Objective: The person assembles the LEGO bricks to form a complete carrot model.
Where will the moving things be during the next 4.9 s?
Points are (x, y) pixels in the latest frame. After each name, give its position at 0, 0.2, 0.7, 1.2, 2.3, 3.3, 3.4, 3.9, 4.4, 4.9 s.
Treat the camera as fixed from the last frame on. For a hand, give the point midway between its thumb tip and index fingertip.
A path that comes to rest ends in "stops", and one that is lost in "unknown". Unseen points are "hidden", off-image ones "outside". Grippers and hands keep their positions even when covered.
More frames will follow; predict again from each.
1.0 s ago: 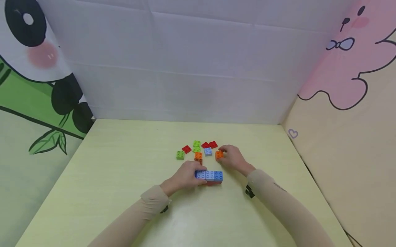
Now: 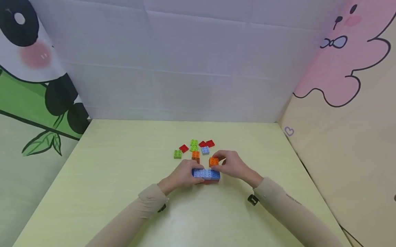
orange square LEGO brick: (213, 162) (213, 164) (212, 170) stops
right hand: (206, 163) (205, 165) (205, 172) (204, 173) (203, 174) stops

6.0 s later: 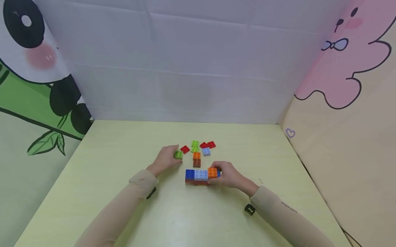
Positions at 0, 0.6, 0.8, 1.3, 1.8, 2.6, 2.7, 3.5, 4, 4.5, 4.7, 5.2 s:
lime green square LEGO brick: (179, 155) (179, 156) (182, 158) (187, 159) (188, 161) (192, 169) (194, 170) stops
left hand: (175, 153) (175, 157) (178, 158) (184, 159) (186, 161) (191, 169) (191, 170) (192, 172) stops

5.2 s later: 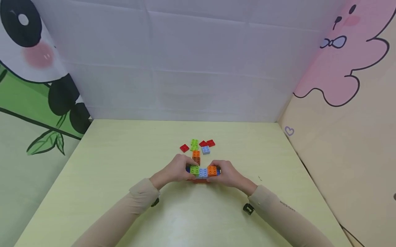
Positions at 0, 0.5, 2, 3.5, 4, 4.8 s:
right hand: (201, 174) (201, 175) (202, 174) (202, 169) (202, 157) (193, 161)

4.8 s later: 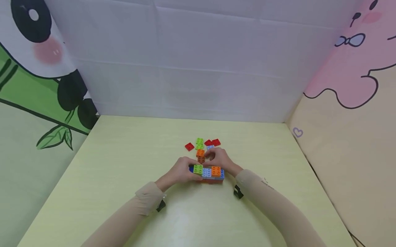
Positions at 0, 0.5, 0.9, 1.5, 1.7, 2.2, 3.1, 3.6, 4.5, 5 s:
brown square LEGO brick: (201, 160) (207, 159) (210, 154) (208, 167) stops
right hand: (197, 160) (202, 159) (204, 154) (201, 168) stops

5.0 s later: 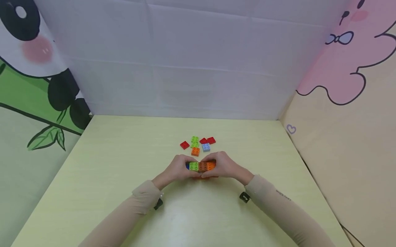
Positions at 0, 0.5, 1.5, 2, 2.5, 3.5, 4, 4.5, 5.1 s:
light blue square LEGO brick: (206, 148) (206, 148) (205, 148) (211, 151) (210, 153) (210, 160) (210, 163) stops
right hand: (196, 169) (203, 149) (199, 150) (204, 151) (203, 153) (203, 160) (203, 163) stops

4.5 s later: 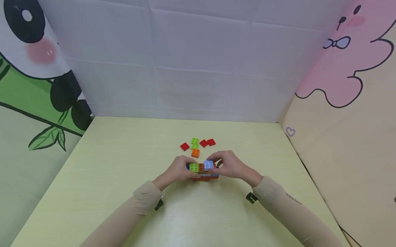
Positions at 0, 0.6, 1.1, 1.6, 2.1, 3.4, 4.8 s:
left hand: (195, 171) (195, 171) (195, 171) (195, 171) (195, 171) (195, 171) (193, 152)

